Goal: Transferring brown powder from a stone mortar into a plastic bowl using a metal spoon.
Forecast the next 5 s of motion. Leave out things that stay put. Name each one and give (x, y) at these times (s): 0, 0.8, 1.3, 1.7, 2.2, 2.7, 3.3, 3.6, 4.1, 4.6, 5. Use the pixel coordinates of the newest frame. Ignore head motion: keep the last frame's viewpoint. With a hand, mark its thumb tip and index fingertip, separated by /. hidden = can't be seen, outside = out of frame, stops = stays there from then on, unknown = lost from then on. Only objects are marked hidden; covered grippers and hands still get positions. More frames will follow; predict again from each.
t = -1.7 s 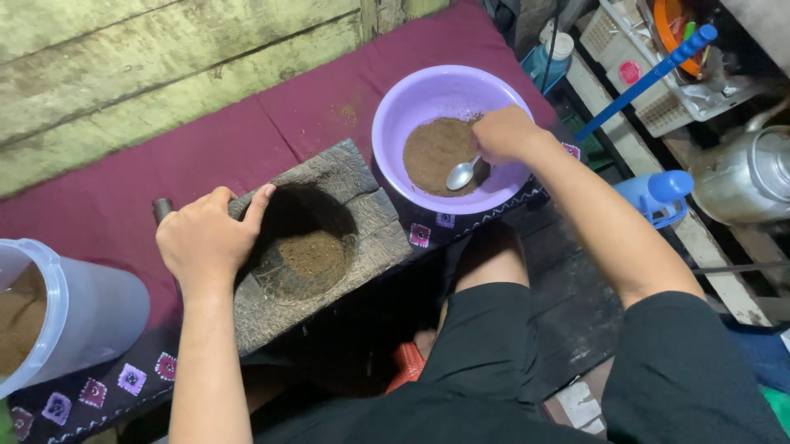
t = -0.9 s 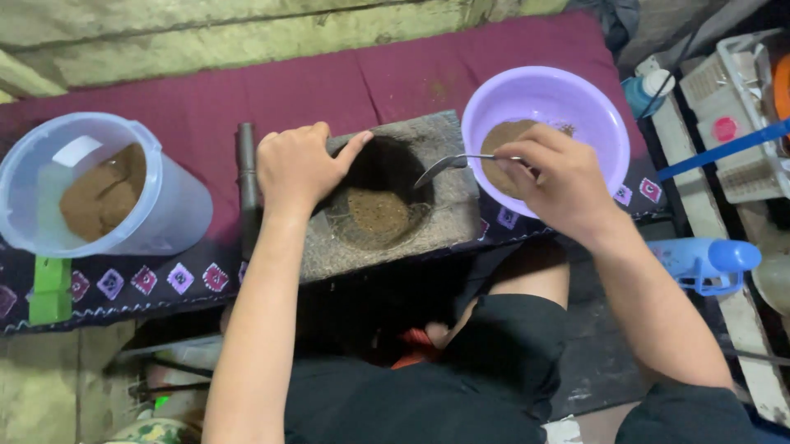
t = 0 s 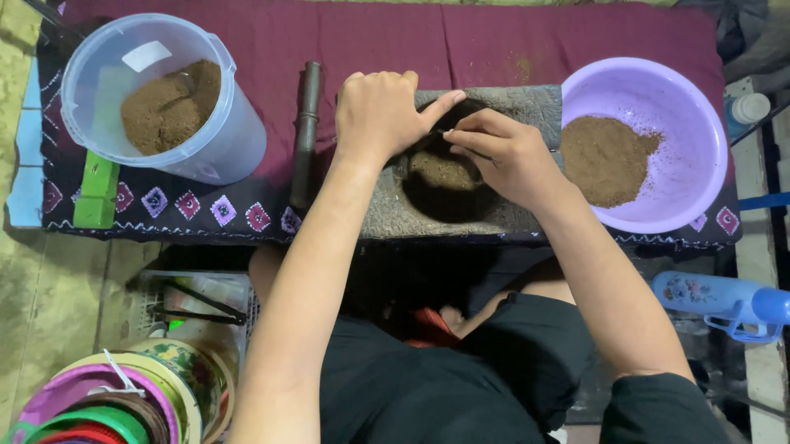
metal spoon: (454, 138) (431, 135) (464, 164) (461, 172) (459, 147) (452, 140) (450, 192) (454, 208) (470, 194) (474, 203) (475, 196)
right hand: (459, 147)/(446, 137) (469, 144)/(435, 143) (431, 154)/(426, 146) (442, 149)/(434, 140) (441, 135)/(448, 138) (448, 139)/(446, 156) (448, 164)/(423, 142) (440, 172)/(440, 172) (437, 175)/(448, 177) (441, 172)/(415, 169) (435, 159)/(418, 153)

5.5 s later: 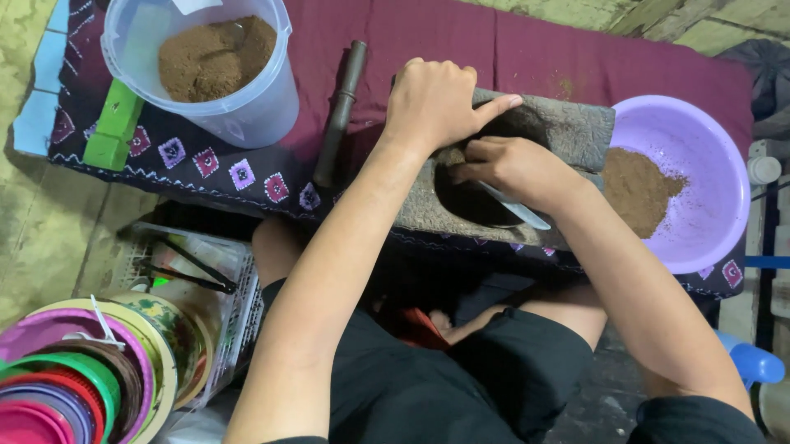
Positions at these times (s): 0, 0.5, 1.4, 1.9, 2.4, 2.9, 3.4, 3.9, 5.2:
metal spoon: (502, 199) (496, 203) (500, 210) (494, 200) (506, 210) (529, 209) (534, 173) (510, 163) (504, 187)
right hand: (470, 174)/(455, 179) (463, 185)/(455, 184) (471, 195)/(463, 196) (467, 177)/(465, 175) (475, 201)/(470, 202) (494, 200)/(472, 193) (525, 167)/(533, 172) (508, 160)/(496, 145) (502, 185)/(490, 184)

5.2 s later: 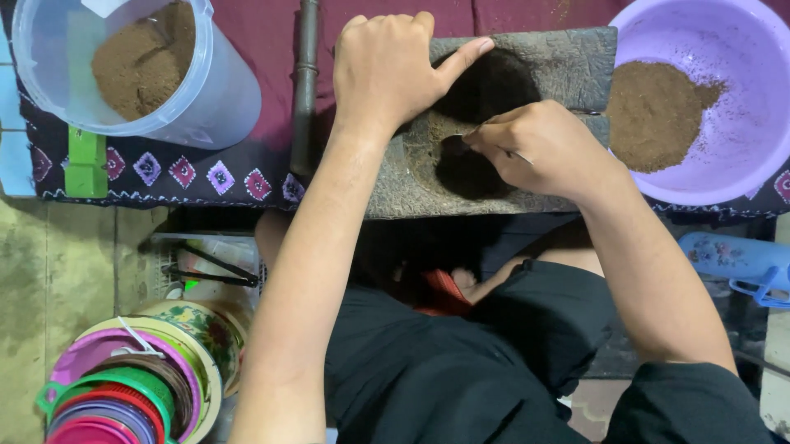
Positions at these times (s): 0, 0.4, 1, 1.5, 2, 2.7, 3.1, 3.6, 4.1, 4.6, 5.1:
metal spoon: (488, 146) (479, 139) (490, 141) (515, 126) (512, 150) (503, 166) (485, 176) (462, 177) (537, 169) (758, 148) (781, 136)
left hand: (490, 46)/(409, 56) (491, 47)/(410, 55) (490, 51)/(413, 55) (493, 52)/(413, 60) (493, 55)/(415, 60) (492, 63)/(416, 64) (491, 61)/(415, 63) (489, 62)/(421, 57) (489, 55)/(421, 55) (489, 58)/(421, 59) (484, 72)/(420, 67)
right hand: (485, 144)/(472, 145) (481, 139)/(470, 138) (474, 138)/(466, 131) (544, 154)/(545, 132) (545, 170)/(543, 172) (534, 171)/(532, 179) (503, 172)/(502, 183) (474, 178)/(473, 197) (591, 170)/(569, 186) (759, 172)/(745, 181) (753, 159)/(756, 154)

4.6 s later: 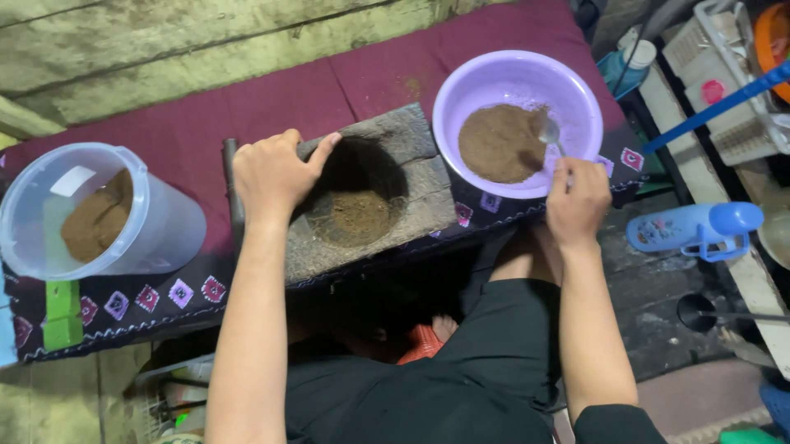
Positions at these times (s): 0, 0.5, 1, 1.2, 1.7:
metal spoon: (554, 142) (564, 129) (549, 118) (532, 148) (534, 112)
right hand: (564, 157)/(561, 166) (556, 150)/(558, 146) (541, 148)/(537, 139) (529, 159)/(527, 152) (543, 145)/(534, 137)

